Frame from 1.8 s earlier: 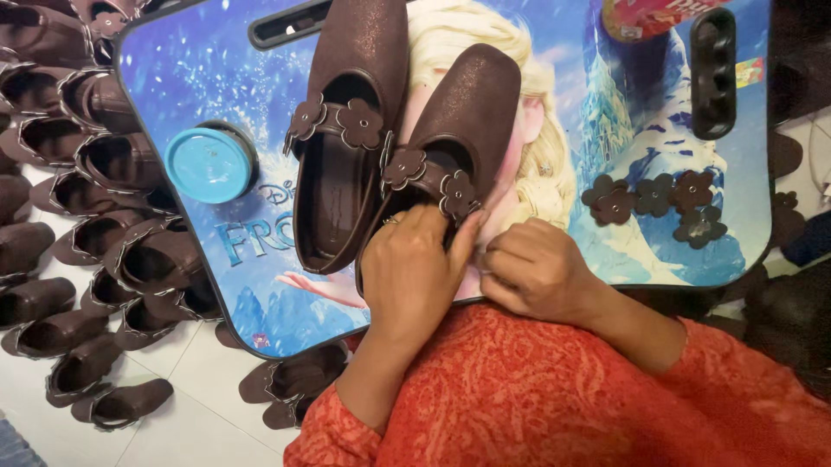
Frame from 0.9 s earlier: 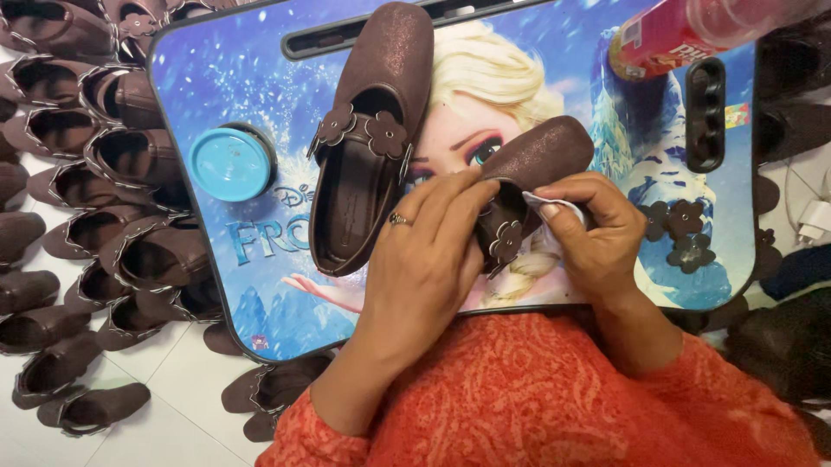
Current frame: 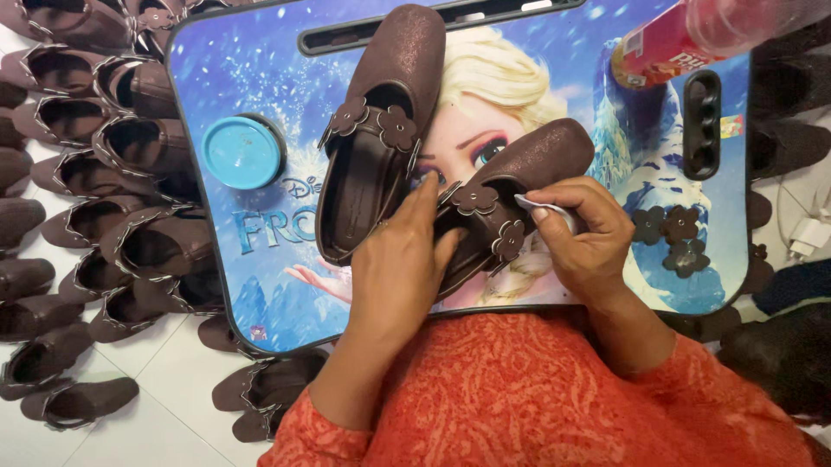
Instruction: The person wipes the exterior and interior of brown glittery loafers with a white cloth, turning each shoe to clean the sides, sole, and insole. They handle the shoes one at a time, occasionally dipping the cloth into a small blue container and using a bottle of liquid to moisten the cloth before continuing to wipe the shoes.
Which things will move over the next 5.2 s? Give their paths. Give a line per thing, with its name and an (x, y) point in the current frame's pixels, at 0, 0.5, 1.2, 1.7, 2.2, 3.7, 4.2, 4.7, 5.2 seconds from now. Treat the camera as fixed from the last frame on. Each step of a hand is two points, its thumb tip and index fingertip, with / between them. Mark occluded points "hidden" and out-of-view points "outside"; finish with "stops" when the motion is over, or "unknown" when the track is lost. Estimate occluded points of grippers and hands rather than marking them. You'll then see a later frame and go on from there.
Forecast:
brown glittery loafer with flower strap: (493, 208) (485, 208) (491, 195) (476, 212) (495, 233) (516, 248) (502, 257) (510, 266) (511, 266)
small white cloth: (548, 209) (505, 231) (518, 217) (480, 284) hidden (571, 315) (532, 256) (553, 253) (527, 264)
left hand: (454, 233)/(430, 177) (438, 213)/(434, 215) (447, 197)/(441, 201) (439, 320)/(382, 225) (440, 320)/(416, 288) (419, 309)/(441, 295) (436, 338)/(424, 297) (442, 329)/(409, 286) (440, 331)/(422, 297)
right hand: (540, 208)/(536, 199) (504, 233)/(498, 220) (515, 211)/(509, 200) (496, 284)/(485, 271) (474, 290)/(469, 274) (605, 309)/(612, 305) (518, 284)/(535, 247) (563, 255)/(563, 243) (536, 268)/(539, 258)

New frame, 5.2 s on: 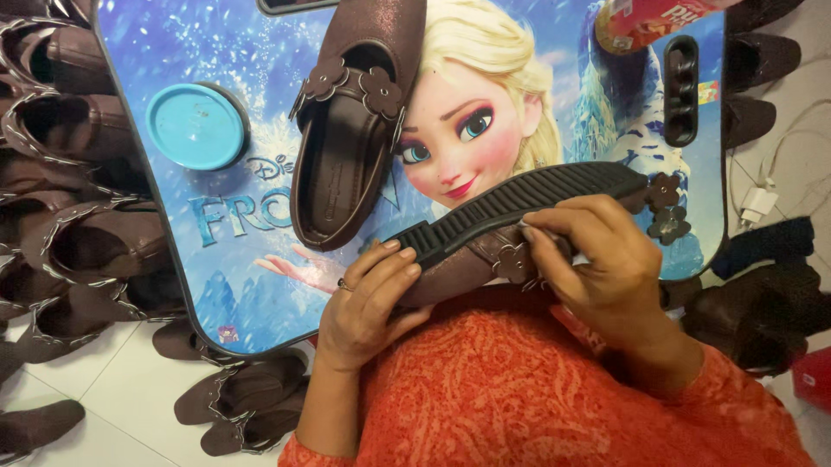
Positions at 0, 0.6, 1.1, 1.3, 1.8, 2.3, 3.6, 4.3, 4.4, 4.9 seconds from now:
brown glittery loafer with flower strap: (504, 231) (503, 227) (499, 233) (503, 236) (547, 231) (553, 229) (531, 207) (517, 190) (510, 191) (499, 176)
small white cloth: (526, 224) (506, 240) (548, 268) (633, 221) outside hidden (777, 41) outside (826, 36) (577, 222)
plastic bottle with red label and yellow cap: (656, 18) (656, 18) (656, 18) (656, 18) (656, 18) outside (692, 18) outside outside outside
left hand: (430, 306)/(413, 269) (429, 307)/(421, 272) (424, 305)/(422, 268) (427, 306)/(424, 269) (502, 280)/(471, 245) (543, 256)/(515, 182) (509, 265)/(482, 187) (511, 191)/(475, 147) (506, 186)/(482, 153) (520, 186)/(478, 159)
right hand: (536, 229)/(540, 216) (512, 248)/(515, 232) (536, 270)/(535, 267) (694, 203)/(670, 204) outside outside outside outside outside (579, 226)/(583, 209)

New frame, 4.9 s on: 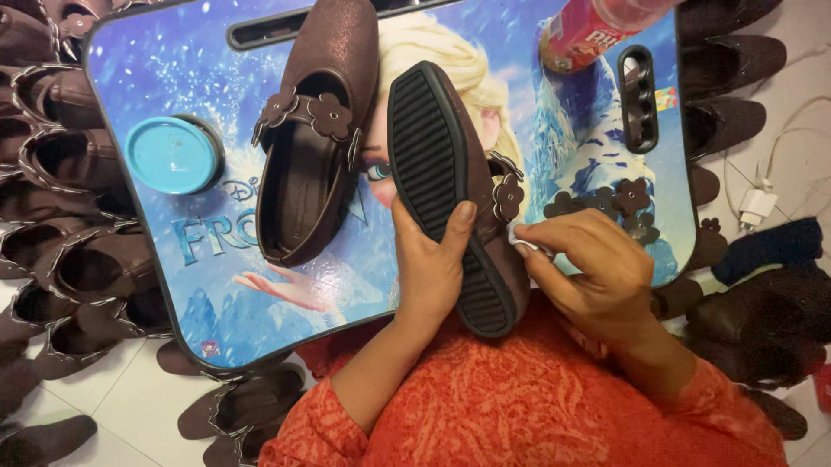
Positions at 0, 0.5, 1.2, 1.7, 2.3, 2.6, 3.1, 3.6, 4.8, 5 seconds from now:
brown glittery loafer with flower strap: (452, 195) (452, 194) (462, 208) (464, 217) (459, 217) (464, 219) (446, 194) (454, 179) (429, 203) (434, 217)
small white cloth: (522, 237) (493, 253) (566, 191) (529, 200) (551, 291) (565, 261) (518, 264) (547, 308) (567, 254) (570, 246)
left hand: (468, 204)/(434, 180) (472, 209)/(428, 179) (465, 228)/(417, 176) (436, 214)/(429, 176) (428, 219)/(433, 172) (433, 228)/(431, 171) (406, 199)/(432, 160) (396, 161)/(484, 148) (342, 158)/(437, 138) (353, 172)/(435, 143)
right hand: (526, 242)/(525, 225) (499, 266)/(496, 248) (577, 176)/(580, 167) (531, 204)/(534, 193) (571, 275)/(559, 278) (578, 237)/(563, 230) (509, 265)/(512, 252) (515, 332)/(522, 331) (487, 378)/(474, 356) (568, 239)/(560, 228)

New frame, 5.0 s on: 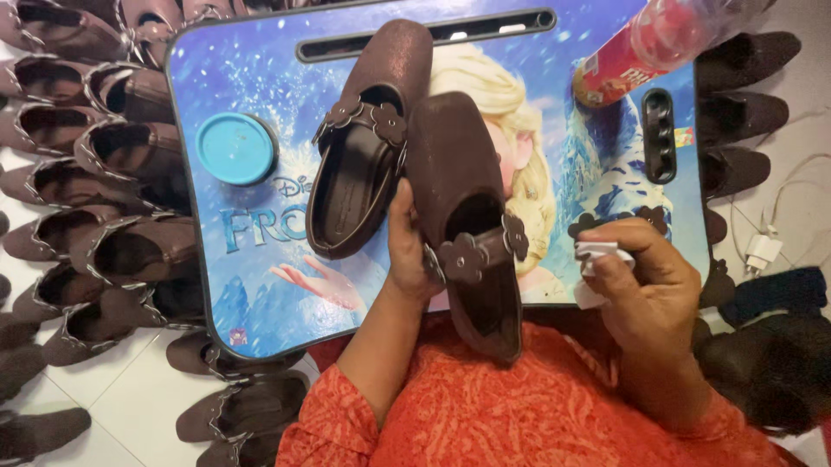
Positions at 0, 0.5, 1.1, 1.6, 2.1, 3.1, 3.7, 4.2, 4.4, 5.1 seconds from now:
brown glittery loafer with flower strap: (467, 227) (496, 284) (514, 294) (495, 280) (502, 285) (449, 276) (456, 277) (468, 276) (475, 277) (467, 271)
small white cloth: (597, 259) (502, 248) (579, 192) (511, 243) (540, 201) (452, 206) (497, 259) (513, 267) (521, 242) (535, 198)
left hand: (399, 179)/(473, 160) (450, 261)/(516, 197) (464, 254)/(533, 202) (442, 232)/(511, 199) (459, 228)/(504, 218) (389, 169)/(425, 166) (407, 175)/(457, 168) (402, 173)/(458, 153) (417, 171)/(468, 159) (402, 172)/(461, 160)
right hand: (596, 253)/(588, 243) (507, 246)/(514, 229) (543, 179)/(541, 173) (528, 239)/(522, 228) (520, 210)/(525, 189) (460, 217)/(460, 203) (464, 264)/(462, 248) (493, 271)/(490, 260) (497, 242)/(496, 235) (515, 193)/(518, 187)

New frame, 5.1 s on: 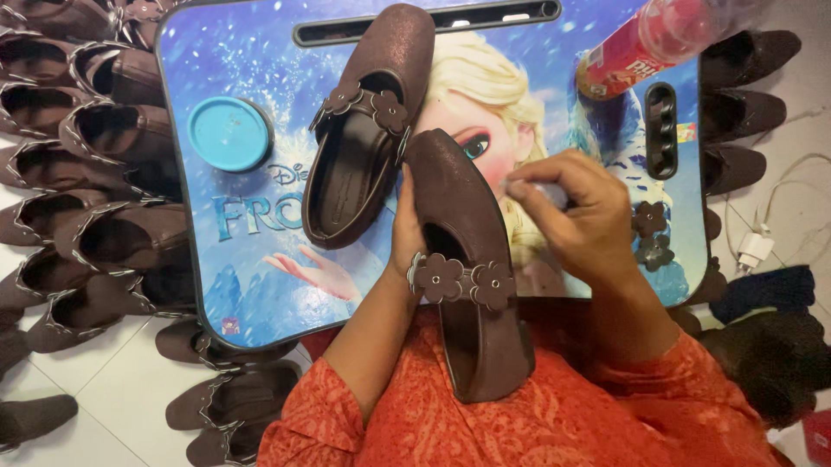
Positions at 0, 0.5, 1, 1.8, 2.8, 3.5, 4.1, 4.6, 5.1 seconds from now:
brown glittery loafer with flower strap: (467, 266) (469, 261) (472, 262) (498, 254) (499, 54) (497, 35) (488, 51) stops
small white cloth: (539, 193) (486, 277) (518, 284) (535, 254) (569, 282) (484, 156) (475, 155) (540, 185) (497, 222)
left hand: (404, 164)/(463, 153) (408, 165)/(459, 158) (412, 170)/(463, 163) (452, 164)/(473, 163) outside (469, 154)/(468, 126) (471, 191)/(430, 128) (481, 205)/(473, 181) (475, 208)/(477, 194)
right hand: (519, 188)/(522, 182) (497, 300)/(495, 282) (523, 298)/(525, 285) (548, 269)/(545, 252) (581, 281)/(574, 266) (493, 180)/(486, 160) (477, 176)/(472, 160) (550, 178)/(551, 155) (513, 220)/(513, 182)

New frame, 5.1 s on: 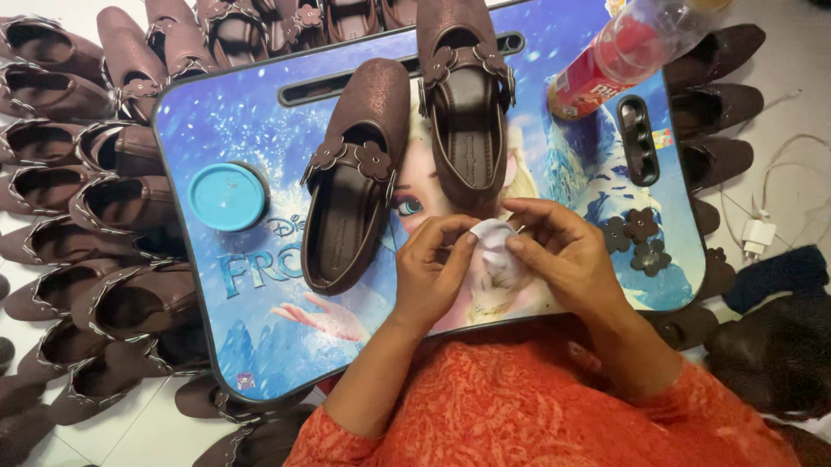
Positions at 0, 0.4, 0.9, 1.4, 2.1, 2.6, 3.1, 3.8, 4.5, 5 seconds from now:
brown glittery loafer with flower strap: (355, 175) (355, 175) (355, 175) (355, 175) (355, 175) (355, 175) (349, 184) (379, 216) (399, 221) (407, 228)
small white cloth: (496, 246) (485, 247) (477, 258) (482, 268) (517, 286) (617, 243) outside hidden hidden hidden
plastic bottle with red label and yellow cap: (623, 57) (623, 57) (623, 57) (623, 57) (623, 57) (623, 57) (623, 57) (619, 61) (616, 64) (577, 72)
left hand: (473, 235)/(473, 223) (464, 234)/(463, 223) (450, 233)/(452, 222) (458, 231)/(462, 220) (505, 254)/(508, 244) (516, 269)/(511, 252) (352, 276)/(302, 246) (417, 311)/(340, 281) (333, 181)/(318, 161) (372, 145)/(354, 119)
right hand: (512, 242)/(506, 206) (508, 258)/(503, 249) (501, 275)/(490, 257) (504, 293)/(494, 284) (528, 329)/(522, 318) (645, 212)/(635, 203) outside unknown

